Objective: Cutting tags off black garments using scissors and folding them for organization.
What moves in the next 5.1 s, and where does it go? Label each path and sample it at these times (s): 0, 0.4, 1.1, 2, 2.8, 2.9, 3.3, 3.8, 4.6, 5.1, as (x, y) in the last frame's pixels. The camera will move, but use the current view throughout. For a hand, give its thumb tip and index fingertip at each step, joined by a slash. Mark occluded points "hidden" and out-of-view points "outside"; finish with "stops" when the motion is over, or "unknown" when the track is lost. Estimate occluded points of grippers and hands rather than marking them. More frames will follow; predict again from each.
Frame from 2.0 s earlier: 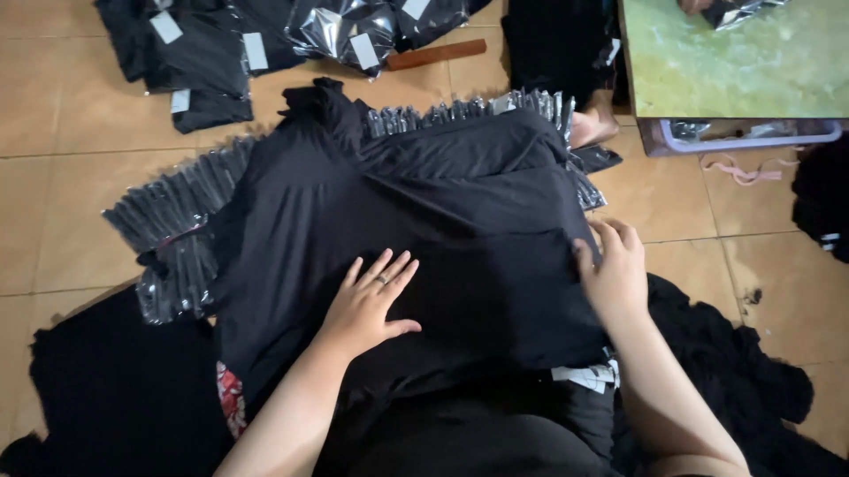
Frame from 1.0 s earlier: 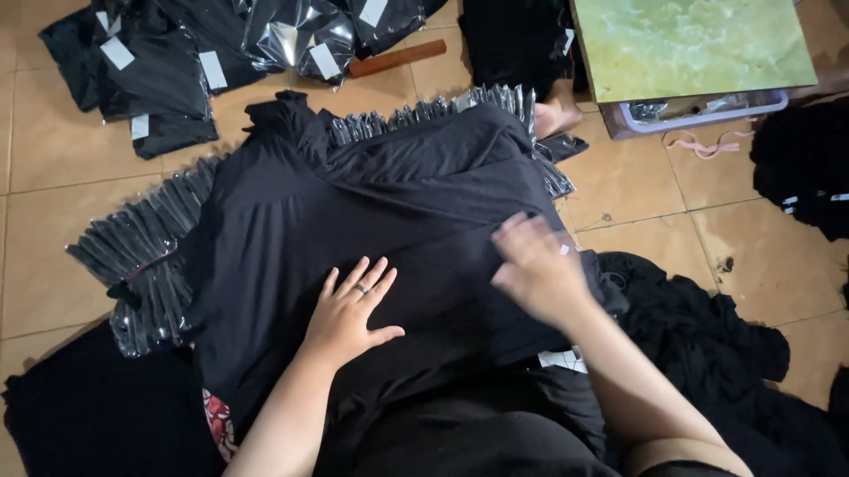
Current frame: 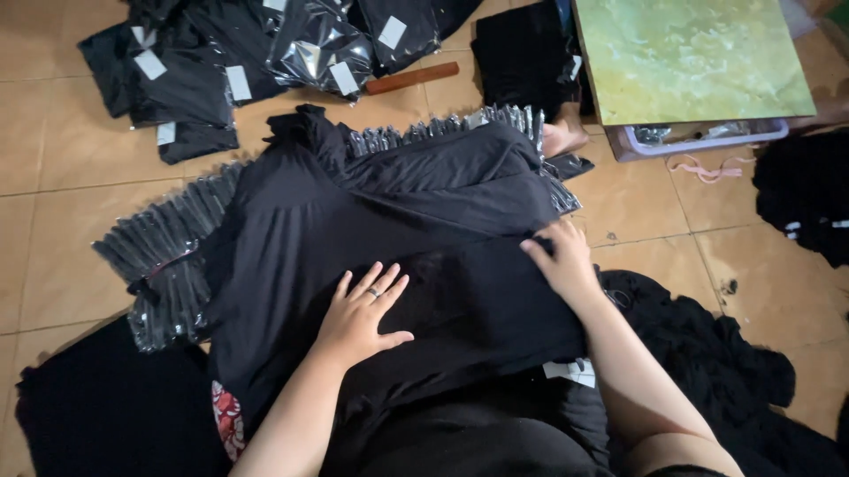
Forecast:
black long-sleeved shirt: (385, 223) (385, 223) (395, 258) (404, 318) (379, 322) (379, 321) (346, 341) (409, 345) (429, 329) (429, 329)
black long-sleeved shirt: (451, 311) (421, 358) (421, 358) hidden hidden hidden hidden hidden hidden hidden
left hand: (409, 339)/(407, 278) (403, 331)/(401, 270) (250, 227)/(236, 223) (273, 365)/(252, 377) (288, 364)/(267, 368) (290, 363)/(270, 368) (276, 363)/(265, 346) (269, 362)/(274, 354) (400, 363)/(390, 298) (399, 370)/(379, 300)
right hand: (525, 244)/(538, 236) (554, 215)/(559, 214) (543, 180)/(552, 176) (594, 255)/(590, 247) (391, 235)/(393, 230) (330, 228)/(342, 222) (389, 149)/(375, 139) (695, 340)/(693, 376) (453, 336)/(442, 290) (622, 266)/(611, 251)

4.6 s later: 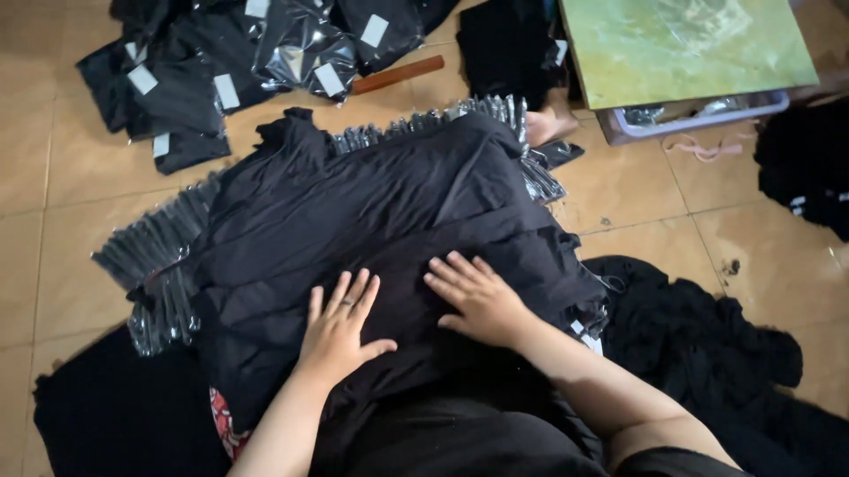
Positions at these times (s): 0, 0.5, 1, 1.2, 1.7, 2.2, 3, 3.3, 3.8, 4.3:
black-handled scissors: (608, 281) (608, 281) (608, 281) (608, 281) (608, 281) (607, 282) (707, 257) (623, 236) (608, 236) (618, 228)
black long-sleeved shirt: (418, 311) (418, 311) (418, 311) (418, 311) (418, 311) (439, 303) (450, 299) (444, 304) (438, 302) (436, 307)
left hand: (395, 347)/(381, 283) (393, 354)/(370, 285) (391, 356)/(371, 290) (388, 358)/(370, 292) (386, 328)/(370, 271) (548, 252)/(536, 228) (537, 256)/(548, 239) (537, 258)/(546, 243) (553, 257)/(524, 260) (549, 261)/(544, 257)
right hand: (445, 318)/(431, 272) (616, 241)/(605, 228) (625, 272)/(632, 259) (573, 283)/(571, 271) (608, 305)/(615, 300) (601, 306)/(611, 291) (677, 296)/(678, 280) (571, 264)/(588, 254) (554, 264)/(575, 255) (562, 255)/(583, 249)

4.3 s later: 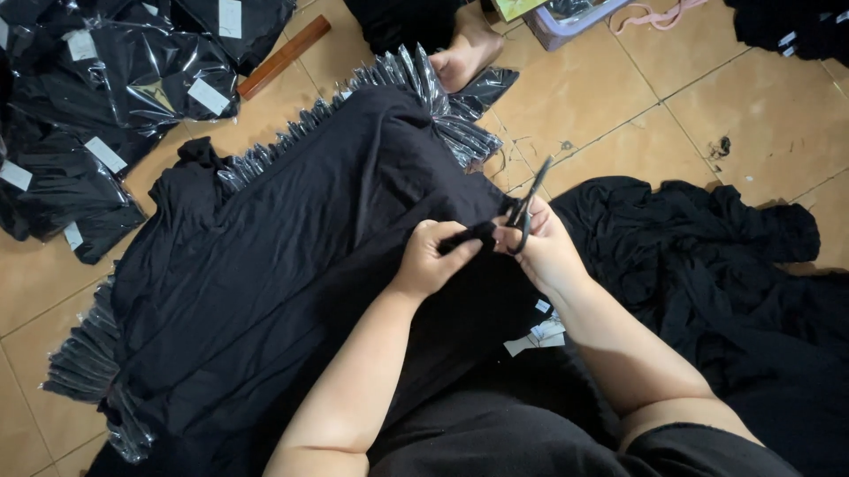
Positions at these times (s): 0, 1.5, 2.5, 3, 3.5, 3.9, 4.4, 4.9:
black-handled scissors: (527, 208) (509, 248) (525, 234) (502, 241) (506, 246) (499, 246) (497, 244) (504, 249)
left hand: (479, 249)/(472, 246) (476, 247)/(469, 237) (466, 236)/(459, 232) (473, 240)/(463, 236) (459, 231)/(452, 230) (458, 234)/(451, 234) (466, 238)/(459, 235) (459, 238)/(454, 233)
right hand: (493, 233)/(516, 217) (524, 272)/(532, 245) (528, 266)/(542, 245) (514, 268)/(525, 240) (517, 276)/(532, 252) (510, 279)/(523, 252) (507, 279)/(520, 255) (515, 280)/(525, 259)

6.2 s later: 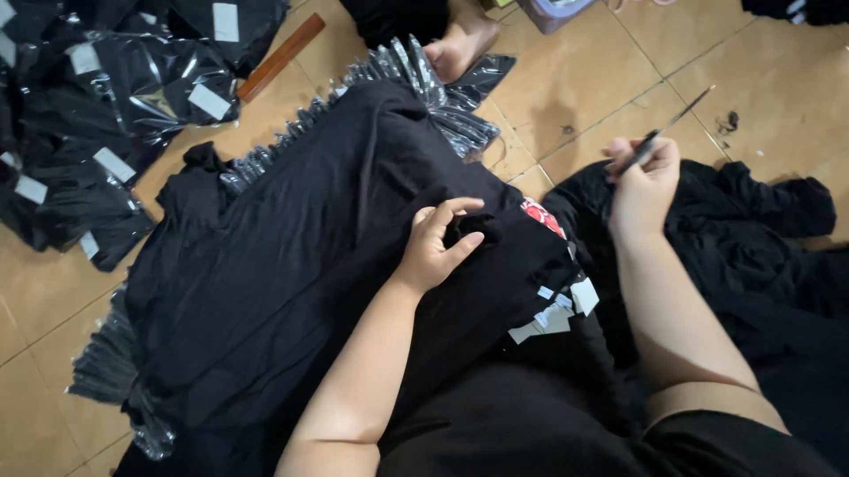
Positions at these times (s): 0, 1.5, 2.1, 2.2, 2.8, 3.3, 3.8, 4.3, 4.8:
black-handled scissors: (650, 139) (587, 222) stops
black long-sleeved shirt: (382, 334) (390, 311) (390, 323) (390, 323) (387, 304) (383, 315) (372, 318) (367, 313) (368, 327)
left hand: (482, 239)/(477, 203) (468, 242)/(450, 194) (480, 252)/(445, 194) (474, 255)/(441, 193) (472, 251)/(445, 195) (414, 239)/(438, 213) (437, 233)/(444, 222) (419, 221)/(419, 207) (413, 236)/(403, 233)
right hand: (615, 138)/(630, 150) (482, 199)/(489, 204) (457, 252)/(455, 202) (449, 256)/(454, 200) (481, 177)/(478, 163) (495, 189)/(503, 181) (482, 239)/(467, 226) (443, 282)/(428, 236) (424, 272)/(430, 217)

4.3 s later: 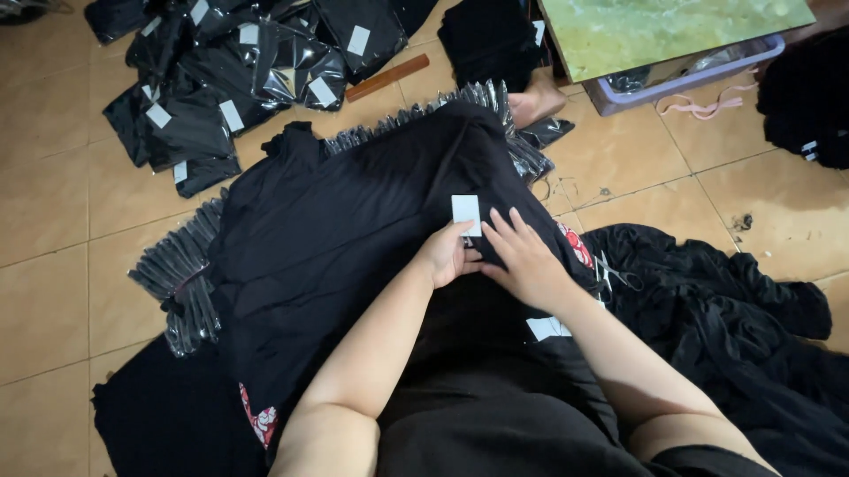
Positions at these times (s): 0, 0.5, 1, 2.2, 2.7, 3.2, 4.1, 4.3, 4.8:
left hand: (472, 221)/(471, 215) (466, 228)/(457, 226) (463, 272)/(468, 266) (480, 269)/(515, 246) (486, 279)/(500, 277) (516, 247)/(525, 221) (507, 265)/(526, 246) (494, 269)/(521, 259) (512, 250)/(523, 216)
right hand: (486, 267)/(484, 224) (469, 259)/(486, 215) (487, 237)/(480, 209) (520, 317)/(522, 290) (542, 340)/(525, 326) (556, 277)/(554, 271) (577, 309)/(561, 298) (564, 326)/(553, 317) (548, 292)/(544, 266)

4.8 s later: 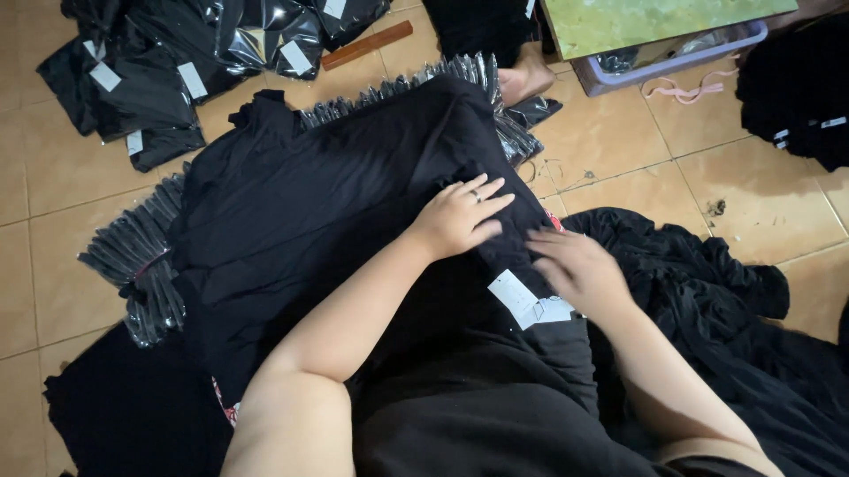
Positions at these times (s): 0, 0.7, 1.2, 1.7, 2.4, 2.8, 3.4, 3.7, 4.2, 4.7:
black long-sleeved shirt: (385, 281) (385, 281) (375, 278) (372, 283) (394, 286) (396, 297) (402, 285) (399, 282) (400, 286) (396, 289)
left hand: (498, 235)/(510, 201) (496, 255)/(481, 181) (482, 265)/(500, 219) (454, 233)/(472, 205) (484, 247)/(499, 214) (517, 240)/(517, 200) (483, 199)/(490, 215) (495, 193)/(506, 183) (542, 256)/(533, 199) (543, 261)/(535, 201)
right hand: (532, 278)/(529, 252) (530, 249)/(533, 240) (505, 268)/(524, 244) (475, 287)/(490, 236) (621, 204)/(604, 196) (553, 241)/(548, 226) (622, 236)/(620, 230) (586, 334)/(588, 327) (575, 227)/(575, 236) (581, 207)/(584, 201)

